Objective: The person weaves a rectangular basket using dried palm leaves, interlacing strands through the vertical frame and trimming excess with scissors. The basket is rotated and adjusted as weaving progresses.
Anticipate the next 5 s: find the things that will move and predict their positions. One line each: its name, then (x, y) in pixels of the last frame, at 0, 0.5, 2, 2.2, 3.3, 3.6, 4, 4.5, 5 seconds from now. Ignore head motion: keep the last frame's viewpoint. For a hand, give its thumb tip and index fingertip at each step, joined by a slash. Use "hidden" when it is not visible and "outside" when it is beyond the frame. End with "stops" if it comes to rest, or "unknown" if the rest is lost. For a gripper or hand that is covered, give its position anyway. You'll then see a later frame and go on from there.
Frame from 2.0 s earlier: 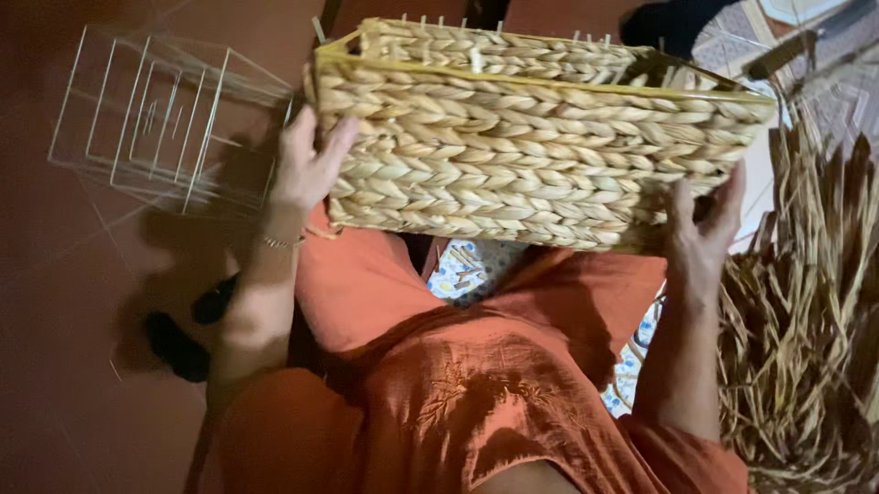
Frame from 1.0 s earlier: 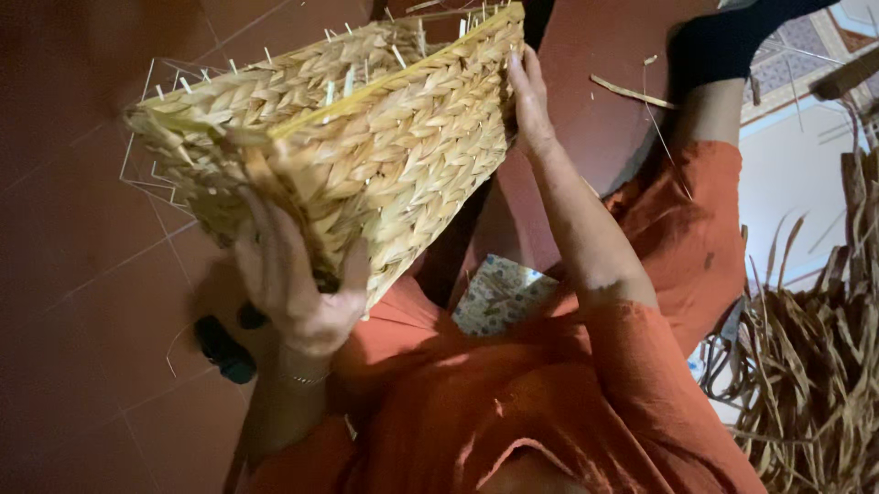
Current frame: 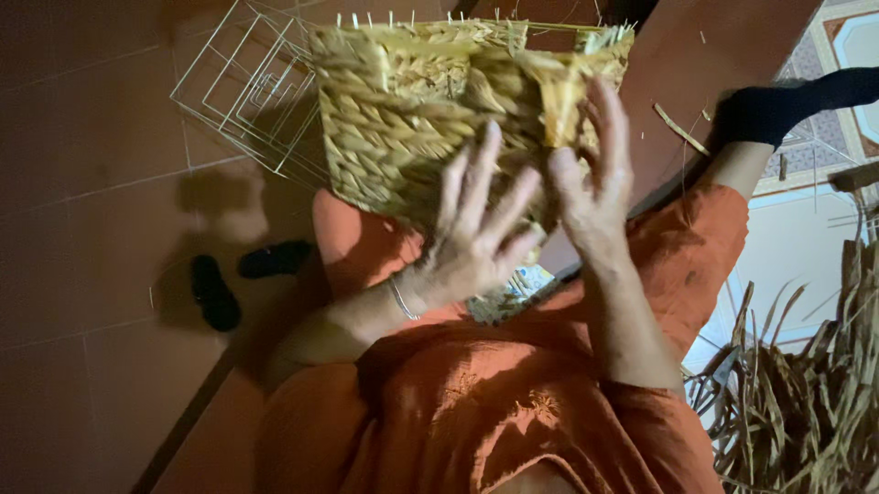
rectangular woven basket: (460, 117) (539, 168) (554, 191) (554, 194) (572, 187) (574, 187) (579, 184) stops
dried palm leaf strand: (559, 107) (559, 107) (651, 241) (655, 241) (675, 224) (685, 236) (712, 251) (691, 265) (642, 227)
left hand: (542, 216)/(532, 156) (576, 332)/(591, 279) (641, 228)/(625, 219) (647, 228)/(623, 223) (626, 214)/(616, 208) (632, 240)/(628, 225) (620, 241)/(628, 213) (626, 222)/(624, 221) (626, 226)/(628, 222)
right hand: (558, 146)/(603, 80) (631, 242)/(658, 198) (629, 256)/(634, 237) (626, 254)/(635, 236) (697, 221)/(703, 223) (734, 240)/(745, 235) (813, 281)/(815, 274) (763, 270)/(765, 254) (662, 244)/(662, 217)

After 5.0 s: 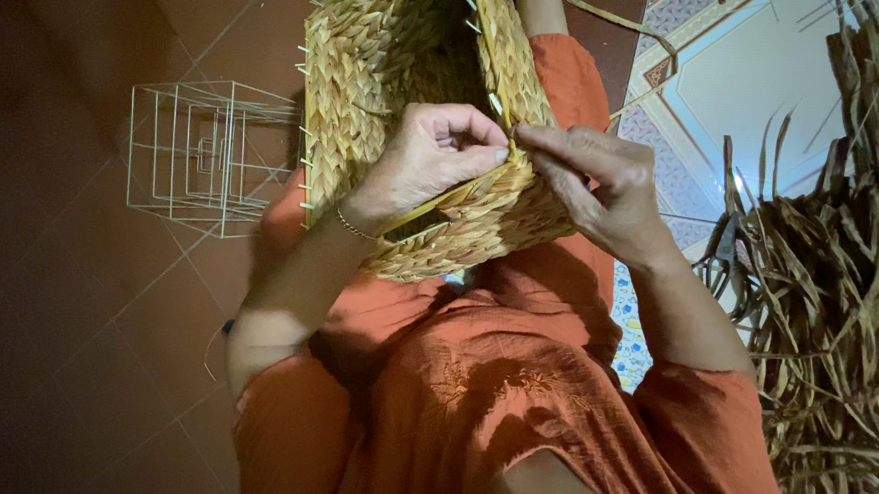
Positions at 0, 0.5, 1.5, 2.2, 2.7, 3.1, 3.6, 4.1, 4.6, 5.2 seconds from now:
rectangular woven basket: (429, 130) (424, 124) (419, 124) (426, 128) (424, 127) (418, 130) (460, 104) (451, 104) stops
dried palm leaf strand: (519, 148) (523, 150) (523, 151) (469, 122) (451, 100) (453, 120) (504, 102) (527, 101) (558, 130) (566, 131)
left hand: (501, 155)/(504, 149) (504, 156)/(508, 146) (505, 149)/(508, 137) (397, 97)/(394, 104) (367, 63)/(360, 61) (366, 19)/(394, 7) (431, 34)/(435, 33) (518, 76)/(523, 69) (549, 124)/(551, 117) (560, 126)/(550, 122)
right hand: (544, 160)/(524, 133) (540, 158)/(529, 139) (537, 160)/(526, 138) (542, 177)/(555, 114) (521, 179)/(530, 138) (516, 172)/(536, 139) (592, 129)/(604, 101) (564, 141)/(590, 117) (567, 143)/(616, 121) (567, 145)/(599, 143)

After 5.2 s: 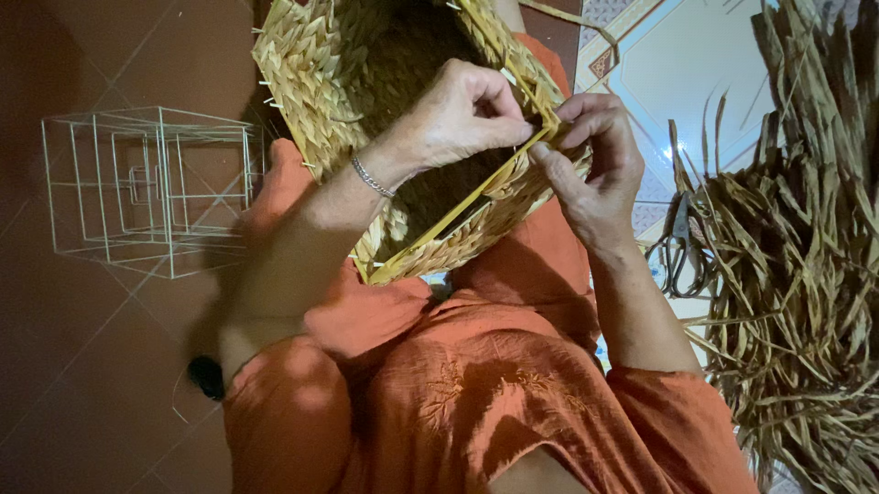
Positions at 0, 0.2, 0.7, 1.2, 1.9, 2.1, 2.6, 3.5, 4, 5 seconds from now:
dried palm leaf strand: (533, 134) (535, 136) (536, 137) (532, 139) (612, 191) (586, 215) (547, 165) (447, 74) (484, 79) (494, 113)
left hand: (526, 130)/(515, 127) (526, 131)/(514, 126) (527, 130)/(522, 132) (524, 163)/(532, 122) (522, 153)/(520, 130) (522, 158)/(527, 132) (529, 154)/(526, 138) (516, 119)/(519, 111) (465, 32)/outside (492, 128)/(499, 105)
right hand: (537, 150)/(568, 147) (534, 151)/(561, 143) (531, 150)/(553, 141) (543, 144)/(559, 146) (706, 250)/(706, 250) (647, 300)/(644, 300) (556, 186)/(557, 213) (567, 146)/(572, 132) (530, 153)/(559, 130) (511, 169)/(556, 130)

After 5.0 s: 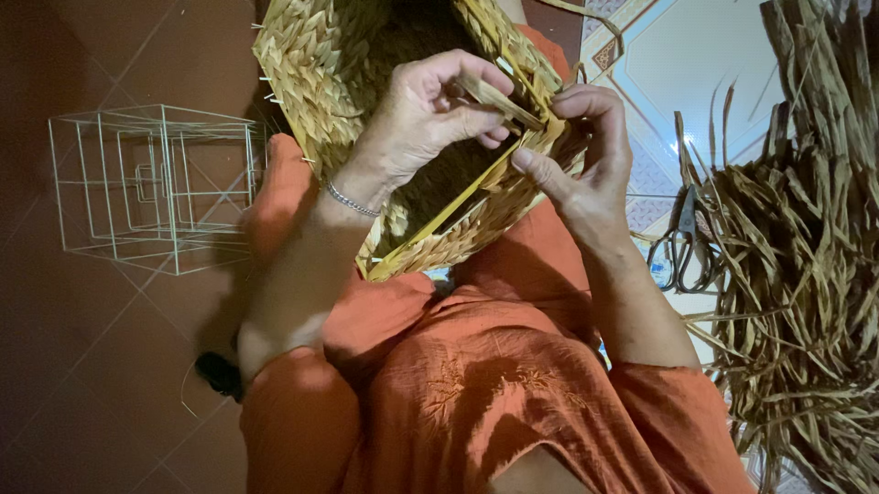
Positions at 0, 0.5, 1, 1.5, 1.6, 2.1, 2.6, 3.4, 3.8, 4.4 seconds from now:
dried palm leaf strand: (497, 100) (496, 94) (498, 90) (500, 89) (503, 92) (502, 96) (504, 98) (579, 169) (567, 185) (554, 174)
left hand: (495, 115)/(502, 92) (500, 116)/(505, 96) (494, 100)/(502, 80) (504, 112)/(514, 87) (505, 113)/(514, 93) (521, 119)/(523, 102) (519, 110)/(526, 88) (520, 129)/(520, 105) (523, 142)/(529, 120) (537, 135)/(530, 128)
right hand: (515, 158)/(561, 117) (519, 142)/(559, 102) (525, 141)/(562, 108) (533, 137)/(563, 113) (539, 134)/(567, 115) (541, 126)/(572, 120) (537, 129)/(556, 124) (640, 208)/(648, 221) (698, 228)/(648, 223) (567, 205)/(571, 220)

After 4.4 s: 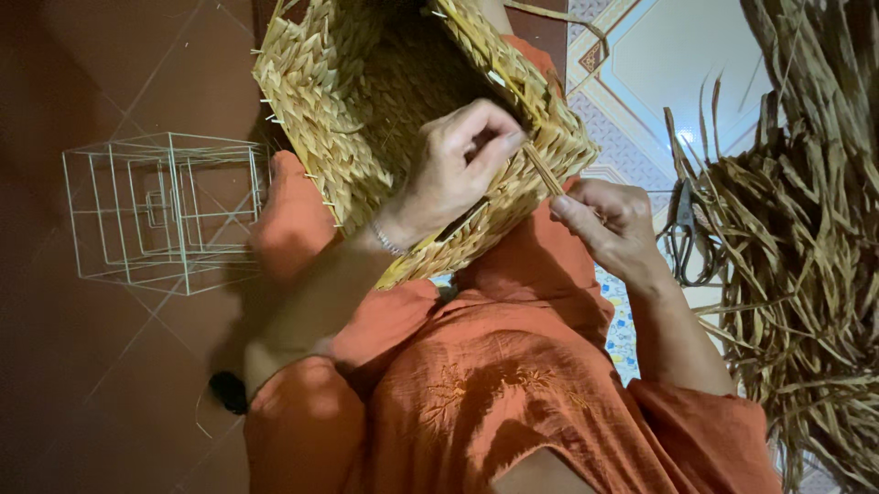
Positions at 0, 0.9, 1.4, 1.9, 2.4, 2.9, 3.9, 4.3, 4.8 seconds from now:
dried palm leaf strand: (545, 174) (465, 110) (493, 120) (493, 125) (489, 124) (493, 130) (518, 182) (511, 191) (465, 124)
left hand: (522, 138)/(516, 131) (454, 100)/(395, 21) (471, 108)/(486, 94) (493, 134)/(499, 111) (496, 135)/(509, 109) (499, 140)/(510, 106) (500, 162)/(492, 160) (490, 188)/(500, 147) (481, 134)/(425, 54)
right hand: (559, 204)/(565, 218) (521, 153)/(561, 119) (526, 148)/(566, 119) (523, 149)/(568, 124) (522, 153)/(547, 144) (526, 158)/(544, 162) (515, 209)/(532, 223) (501, 226)/(525, 237) (527, 172)/(553, 166)

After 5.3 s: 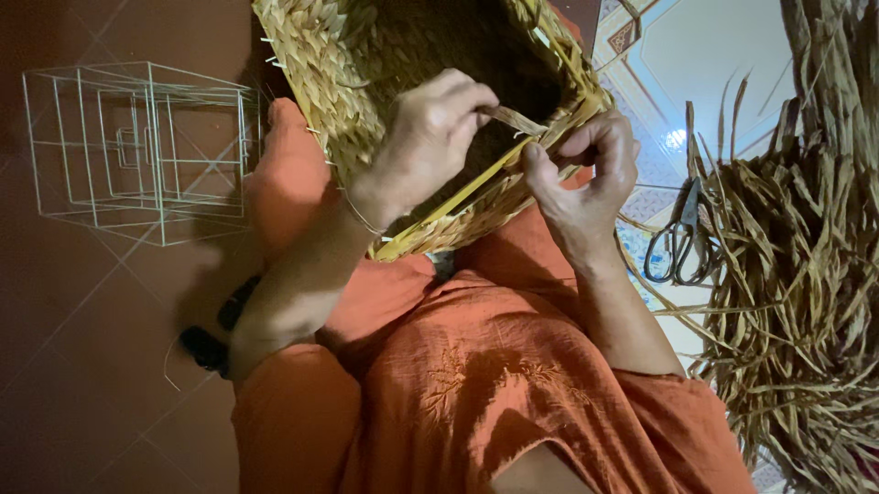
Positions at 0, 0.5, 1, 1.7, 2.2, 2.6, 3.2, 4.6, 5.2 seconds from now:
dried palm leaf strand: (511, 118) (521, 122) (522, 119) (535, 160) (533, 177) (536, 169) (488, 116) (514, 131) (513, 131)
left hand: (482, 109)/(497, 100) (508, 133)/(519, 102) (515, 131)/(534, 106) (514, 132)/(528, 107) (517, 144)/(526, 115) (518, 145)/(525, 125) (503, 115)/(500, 74) (505, 134)/(518, 118) (505, 136)/(526, 109)
right hand: (532, 145)/(572, 150) (537, 141)/(570, 152) (536, 146)/(554, 147) (556, 182)/(569, 195) (585, 191)/(558, 205) (549, 192)/(547, 211) (541, 160)/(559, 164) (531, 150)/(547, 151) (524, 151)/(534, 144)

